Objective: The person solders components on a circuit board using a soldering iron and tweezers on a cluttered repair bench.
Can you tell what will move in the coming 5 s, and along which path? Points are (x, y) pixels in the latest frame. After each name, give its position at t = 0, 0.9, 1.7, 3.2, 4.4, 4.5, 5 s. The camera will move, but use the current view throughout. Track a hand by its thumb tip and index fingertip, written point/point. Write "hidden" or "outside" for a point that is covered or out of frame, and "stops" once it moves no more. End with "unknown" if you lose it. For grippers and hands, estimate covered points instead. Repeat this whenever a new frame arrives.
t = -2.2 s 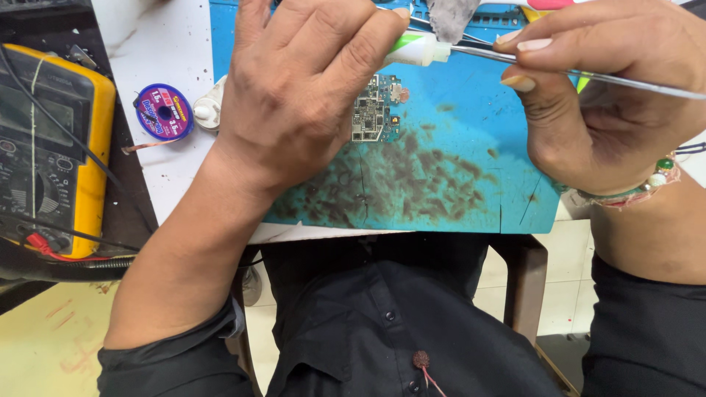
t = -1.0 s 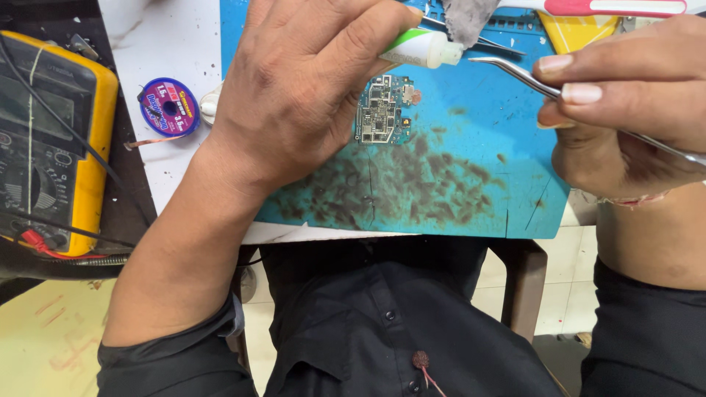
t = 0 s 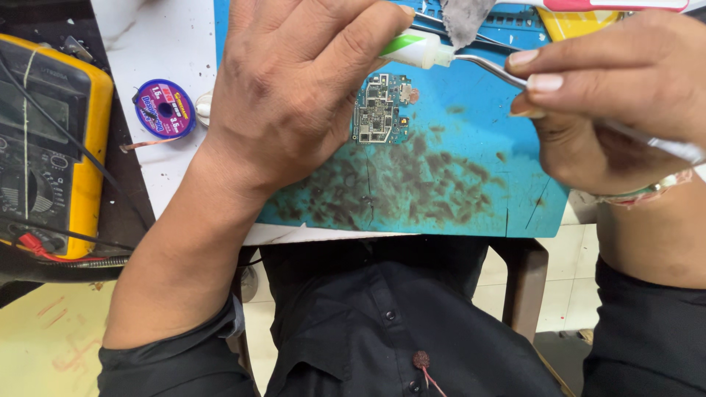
white and green flux syringe: (402, 46) hidden (210, 21) stops
curved metal tweezers: (579, 107) (562, 81) (472, 121) (441, 159) (445, 156) (460, 150) (468, 118)
right hand: (520, 92)/(534, 86) (511, 85)/(529, 55) (428, 124)/(428, 108) (427, 149)/(406, 141) (432, 146)/(413, 138) (437, 144)/(424, 131) (446, 129)/(435, 109)

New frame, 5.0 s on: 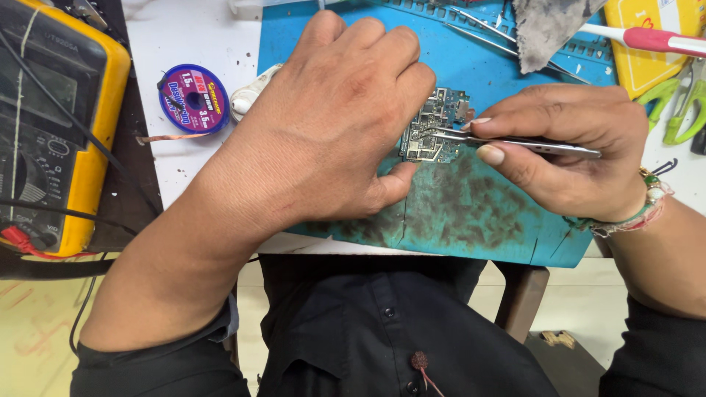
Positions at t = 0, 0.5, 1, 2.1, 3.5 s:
curved metal tweezers: (516, 142) (508, 145) (467, 162) stops
right hand: (489, 150)/(483, 129) (478, 154)/(473, 133) (478, 167)/(460, 160) stops

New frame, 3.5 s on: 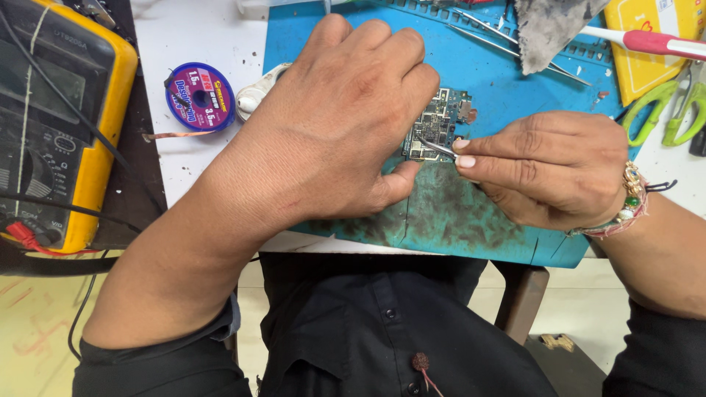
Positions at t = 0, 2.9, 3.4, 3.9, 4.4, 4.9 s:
curved metal tweezers: (469, 160) (611, 64) stops
small circuit board: (436, 126) (430, 132) (433, 128) (420, 136) stops
grey and black soldering iron: hidden hidden hidden hidden outside (41, 193)
right hand: (483, 164)/(462, 161) (458, 160)/(474, 121) (462, 152)/(484, 115) (459, 153)/(480, 117) (463, 151)/(483, 114) (454, 189)/(473, 161)

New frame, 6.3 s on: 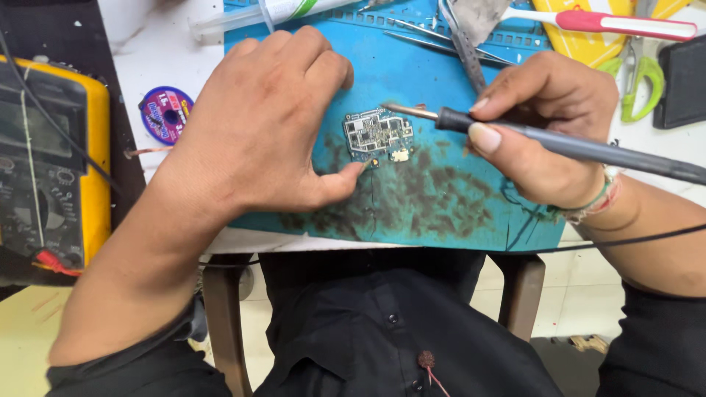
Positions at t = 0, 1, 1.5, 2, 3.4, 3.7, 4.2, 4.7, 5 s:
grey and black soldering iron: (557, 141) (534, 158) (533, 163) (529, 167) stops
left hand: (359, 165)/(334, 85) (363, 176)/(351, 99) (360, 178)/(361, 100) stops
right hand: (482, 125)/(490, 108) (473, 152)/(481, 130) (464, 158)/(480, 137) (461, 161)/(476, 140) (464, 169)/(477, 143) stops

